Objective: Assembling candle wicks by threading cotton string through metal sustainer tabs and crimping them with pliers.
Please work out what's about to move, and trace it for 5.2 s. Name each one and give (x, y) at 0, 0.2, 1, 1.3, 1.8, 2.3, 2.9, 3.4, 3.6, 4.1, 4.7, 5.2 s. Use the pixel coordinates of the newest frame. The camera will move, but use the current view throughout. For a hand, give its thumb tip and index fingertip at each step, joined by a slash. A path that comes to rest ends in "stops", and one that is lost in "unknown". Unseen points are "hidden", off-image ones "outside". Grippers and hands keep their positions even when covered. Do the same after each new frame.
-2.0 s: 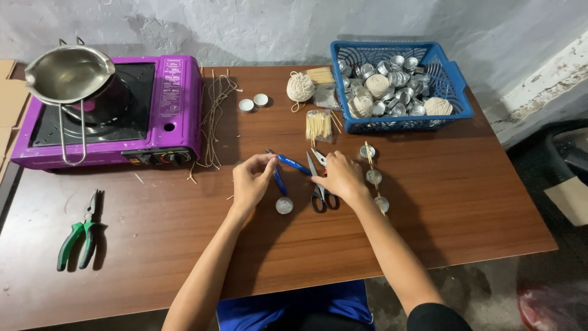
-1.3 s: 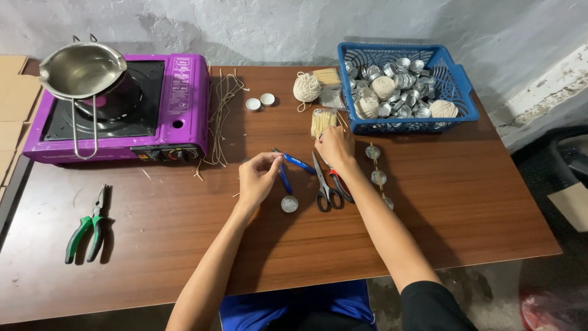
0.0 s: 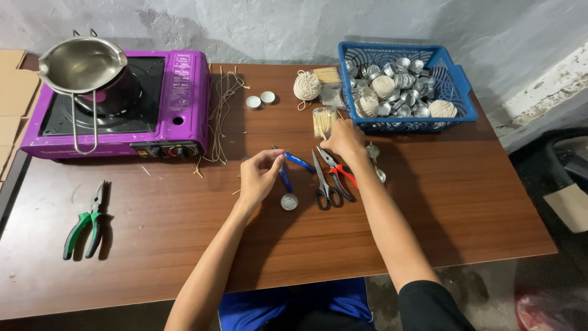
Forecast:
pair of wooden toothpicks: hidden (327, 142) (297, 162) (295, 159) (295, 153) (296, 161) (296, 162) (294, 162) (292, 161) stops
left hand: (283, 158)/(284, 150) (285, 160)/(288, 152) (295, 161)/(293, 156) (292, 160)/(291, 157) (289, 157)/(287, 151) (293, 161)/(294, 156) (294, 163)/(294, 161) stops
right hand: (321, 146)/(335, 143) (328, 154)/(341, 154) (298, 172)/(297, 160) (297, 167)/(295, 159) (303, 161)/(301, 154) (300, 164)/(297, 154) (301, 165)/(296, 156) (299, 166)/(292, 163) (300, 165)/(292, 160) stops

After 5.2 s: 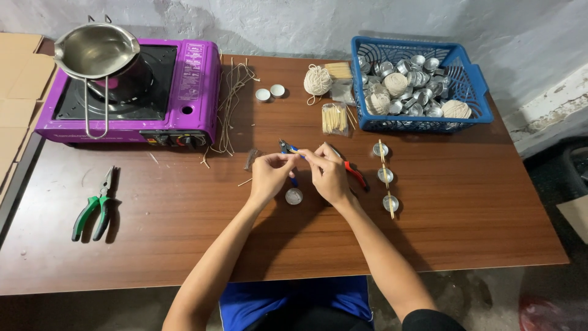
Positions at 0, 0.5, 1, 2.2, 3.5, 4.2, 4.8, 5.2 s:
pair of wooden toothpicks: (297, 152) (298, 156) (292, 163) (294, 163) (296, 156) (291, 169) (299, 152) (297, 157)
right hand: (309, 156)/(299, 151) (312, 157)/(302, 157) (302, 162)/(296, 162) (305, 164)/(298, 165) (309, 156)/(303, 156) (300, 167)/(295, 168) (308, 156)/(303, 151) (303, 161)/(298, 156)

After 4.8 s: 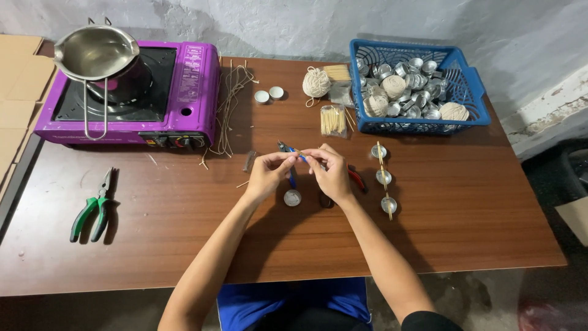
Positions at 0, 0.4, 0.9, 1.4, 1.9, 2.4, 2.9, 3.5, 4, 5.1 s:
red-handled needle-nose pliers: (352, 173) (352, 173) (352, 173) (352, 173) (352, 173) (352, 173) (352, 173) (352, 173) (342, 166) (338, 167)
right hand: (308, 157)/(303, 152) (302, 162)/(297, 157) (301, 163)/(296, 155) (299, 163)/(297, 156) (300, 161)/(301, 156) (301, 161)/(300, 161) (301, 159)/(299, 157) (300, 160)/(298, 156) (338, 179)/(352, 175) (343, 163)/(338, 177)

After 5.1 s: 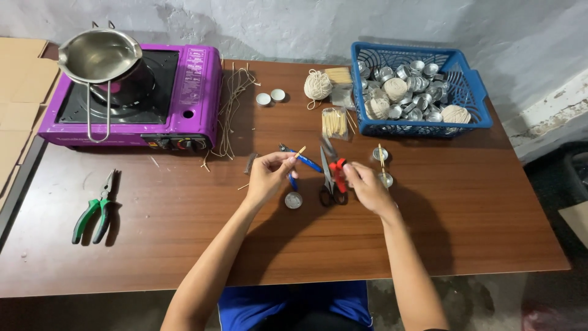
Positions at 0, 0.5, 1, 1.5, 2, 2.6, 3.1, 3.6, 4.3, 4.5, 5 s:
red-handled needle-nose pliers: (337, 170) (321, 174) (319, 174) (312, 175) stops
right hand: (343, 166)/(338, 180) (322, 177)/(325, 189) (318, 181)/(321, 188) (312, 181)/(310, 184) (311, 178)/(307, 188) (312, 182)/(309, 185) (312, 181)/(309, 176) stops

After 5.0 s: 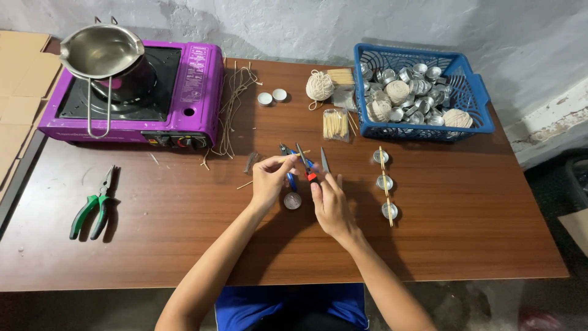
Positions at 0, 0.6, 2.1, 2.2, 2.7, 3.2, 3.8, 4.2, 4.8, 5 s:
right hand: (313, 184)/(311, 179) (311, 183)/(317, 190) (310, 183)/(316, 191) (311, 184)/(315, 191) (314, 184)/(313, 184) (312, 184)/(315, 202) (311, 183)/(307, 184) stops

